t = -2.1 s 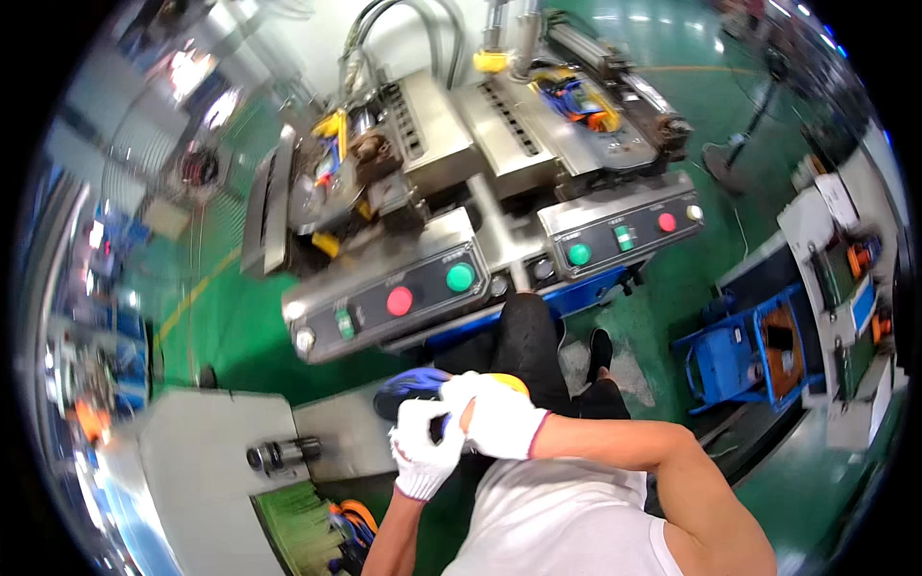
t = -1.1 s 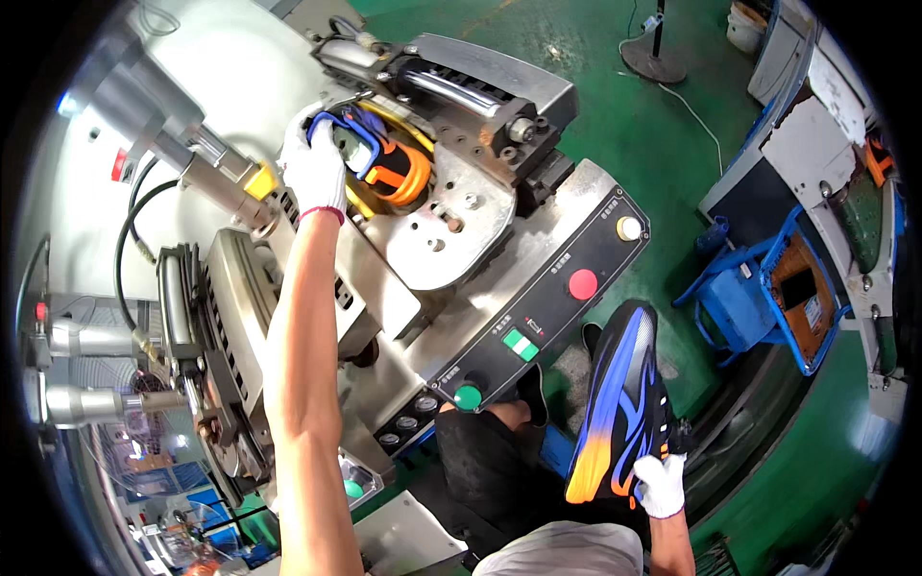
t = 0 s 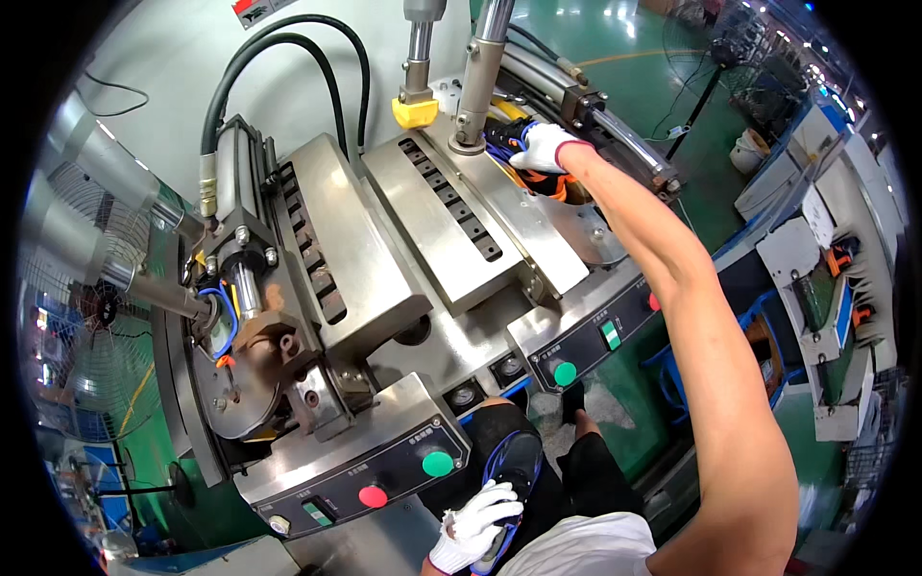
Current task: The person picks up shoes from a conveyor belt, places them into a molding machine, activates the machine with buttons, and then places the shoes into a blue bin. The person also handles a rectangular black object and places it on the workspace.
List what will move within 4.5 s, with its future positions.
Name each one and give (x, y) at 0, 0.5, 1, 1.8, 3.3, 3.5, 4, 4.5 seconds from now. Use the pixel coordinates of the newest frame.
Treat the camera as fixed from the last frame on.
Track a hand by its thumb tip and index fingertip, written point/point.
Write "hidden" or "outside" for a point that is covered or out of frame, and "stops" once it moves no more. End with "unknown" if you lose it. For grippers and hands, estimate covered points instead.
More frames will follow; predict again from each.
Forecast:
black, blue and orange sneaker: (527, 156) (553, 132) stops
black, blue and orange sneaker: (504, 497) (518, 497) (746, 429) (811, 278) (822, 247) stops
black, blue and orange sneaker: hidden hidden hidden hidden outside outside outside (455, 529)
left hand: (492, 528)/(519, 509) (519, 507)/(537, 488) (754, 455)/(784, 439) (545, 512)/(540, 495) outside outside outside (371, 519)/(336, 498)
right hand: (509, 163)/(523, 145) (534, 392)/(558, 334) (710, 483)/(766, 443) (809, 284)/(816, 266) (559, 436)/(543, 403) (566, 451)/(549, 419) (527, 523)/(507, 484) (494, 543)/(479, 510)

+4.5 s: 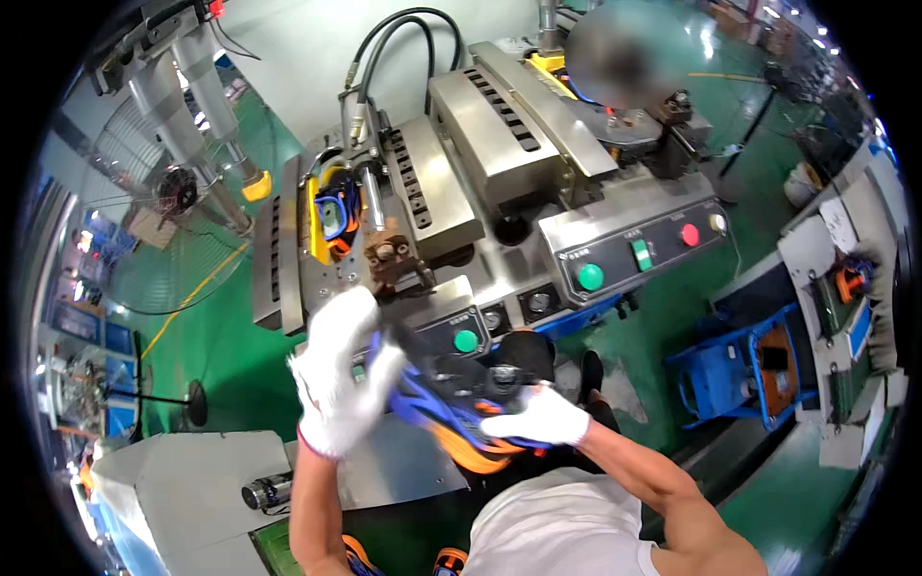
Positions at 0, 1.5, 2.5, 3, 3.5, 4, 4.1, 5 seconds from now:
black, blue and orange sneaker: (591, 100) (591, 100) (591, 100) (591, 100) (591, 100) (591, 100) (591, 100) (544, 85)
black, blue and orange sneaker: (337, 209) (340, 478) stops
black, blue and orange sneaker: (454, 408) (319, 217) (314, 213) (314, 213) (314, 213) (314, 213) (314, 213) hidden
black, blue and orange sneaker: (449, 563) (449, 563) (449, 563) outside (468, 459) (655, 423) (666, 416) (622, 363)
left hand: (388, 344)/(369, 305) (348, 491)/(321, 486) (352, 511)/(318, 509) outside (416, 492)/(405, 487) (564, 286)/(576, 229) (580, 265)/(577, 213) (520, 101)/(525, 84)
right hand: (486, 431)/(480, 404) (321, 195)/(324, 183) (346, 268)/(346, 217) (473, 384)/(440, 331) (425, 490)/(423, 484) (652, 467)/(662, 416) (657, 468)/(674, 425) (618, 438)/(626, 428)

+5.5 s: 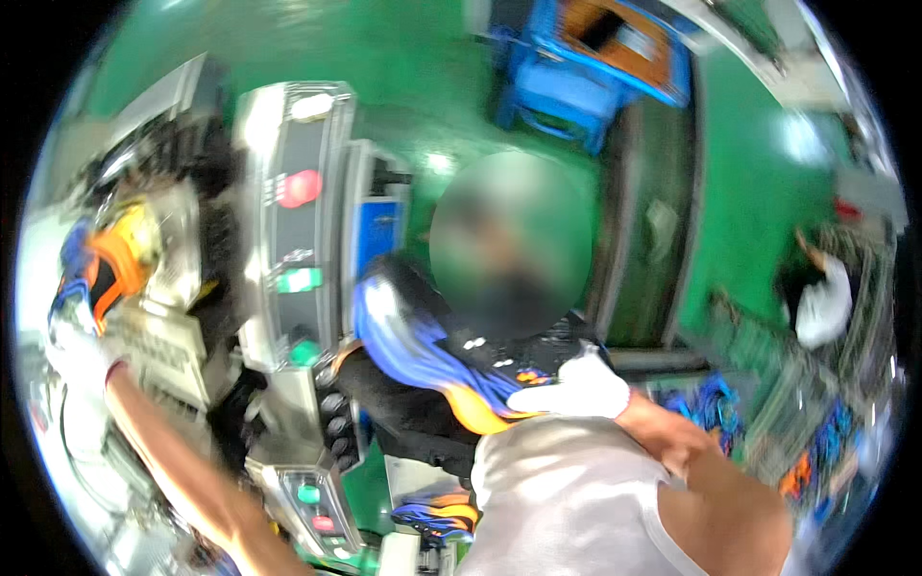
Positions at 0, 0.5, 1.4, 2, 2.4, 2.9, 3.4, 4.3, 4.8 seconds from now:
black, blue and orange sneaker: (98, 276) (381, 483) (399, 463) (454, 428) (798, 162) hidden hidden hidden hidden
black, blue and orange sneaker: (468, 353) (158, 239) (108, 262) (88, 273) stops
left hand: (71, 319)/(59, 327) (388, 470)/(377, 466) (408, 455)/(395, 437) (458, 416)/(456, 411) (714, 406)/(769, 412) (488, 399)/(481, 375) (434, 387)/(421, 363) (531, 536)/(535, 542) (521, 537)/(517, 541)
right hand: (517, 408)/(527, 379) (224, 254)/(225, 203) (230, 379)/(181, 364) (514, 446)/(510, 379) (757, 215)/(770, 186) outside unknown

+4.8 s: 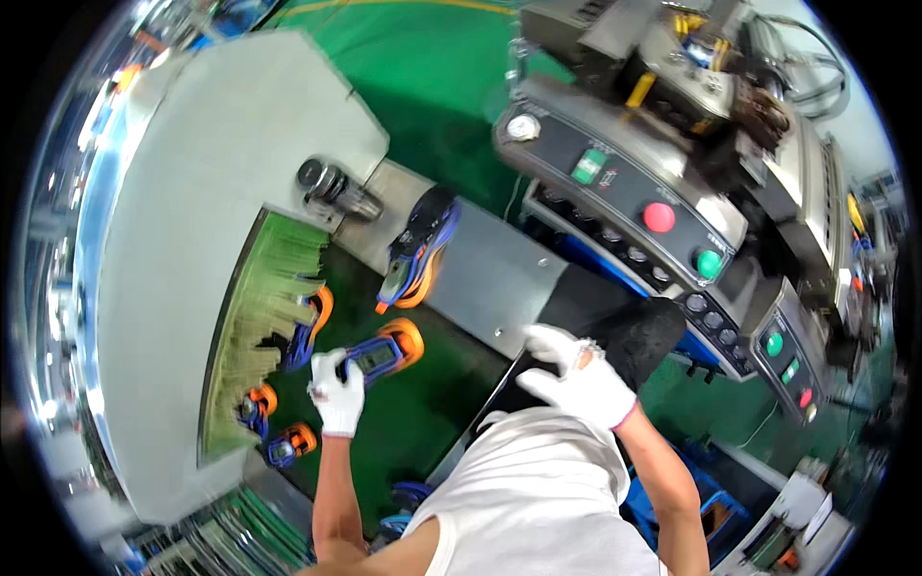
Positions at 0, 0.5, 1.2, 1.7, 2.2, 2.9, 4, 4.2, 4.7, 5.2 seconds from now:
black, blue and orange sneaker: (702, 49) (702, 49) (702, 49) (654, 75) (641, 83) (473, 256) (639, 377) (705, 446) (773, 555) hidden
black, blue and orange sneaker: (372, 357) (616, 341) (708, 361) (721, 361) (745, 284) (670, 89) (837, 220) (837, 220) hidden hidden
left hand: (352, 362)/(345, 353) (642, 313)/(676, 271) (673, 77)/(669, 53) (675, 67)/(657, 36) (587, 89)/(570, 40) (478, 311)/(465, 276) (639, 311)/(631, 309) (718, 419)/(720, 417) (685, 517)/(710, 514) (526, 322)/(516, 320)
right hand: (529, 379)/(533, 329) (602, 369)/(611, 329) (673, 427)/(696, 377) (682, 431)/(690, 383) (723, 345)/(732, 333) (677, 68)/(682, 71) (590, 417)/(649, 348) (630, 434)/(701, 426) (786, 553)/(778, 552) (774, 525)/(776, 527)

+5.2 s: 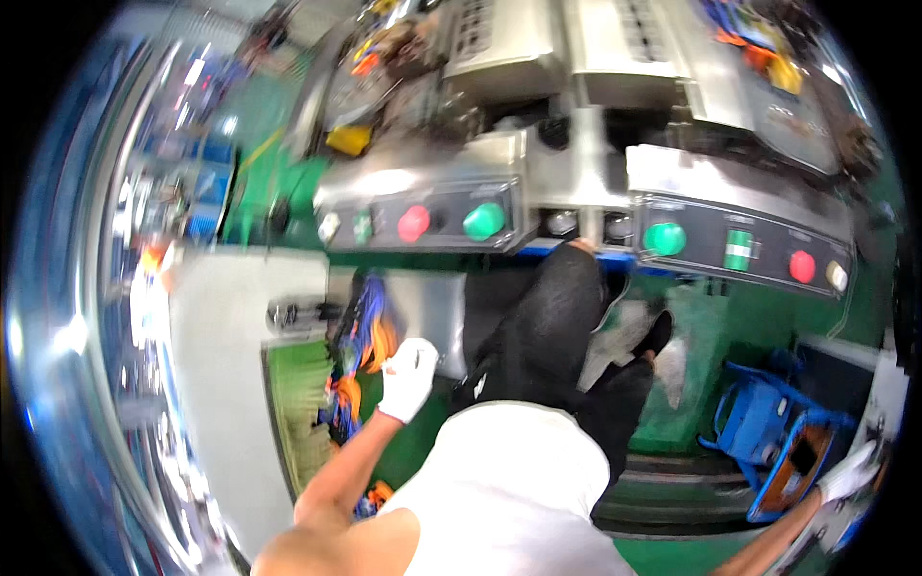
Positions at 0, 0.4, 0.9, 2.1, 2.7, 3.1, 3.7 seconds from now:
black, blue and orange sneaker: (742, 32) (742, 32) (742, 32) (742, 32) (720, 39) (770, 203) (542, 322)
black, blue and orange sneaker: hidden (379, 505) (385, 500) (672, 410) (713, 388) (810, 297) (730, 61)
left hand: (432, 352)/(428, 353) (358, 497)/(342, 510) (370, 504)/(376, 512) (743, 137)/(757, 74) outside (695, 172)/(733, 173) (510, 356)/(542, 347)

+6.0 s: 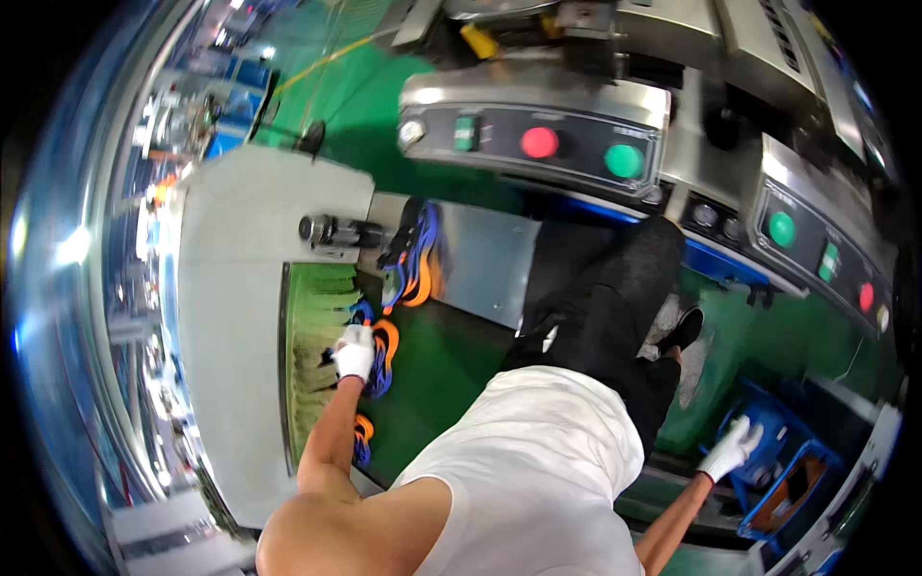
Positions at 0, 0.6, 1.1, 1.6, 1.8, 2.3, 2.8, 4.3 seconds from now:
black, blue and orange sneaker: hidden outside outside outside (559, 1) outside (432, 248) (476, 257)
black, blue and orange sneaker: (379, 357) (390, 353) (471, 266) (668, 317) (674, 324) (686, 280) outside outside
left hand: (366, 334)/(357, 338) (372, 361)/(367, 361) (504, 300)/(493, 275) (539, 28)/(513, 1) (573, 3)/outside outside (443, 271)/(421, 253) (477, 241)/(471, 239)
right hand: (747, 420)/(759, 423) (639, 290)/(648, 246) (508, 317)/(513, 279) (667, 401)/(691, 332) (670, 406)/(701, 344) (688, 356)/(709, 314) outside (583, 217)/(609, 158)

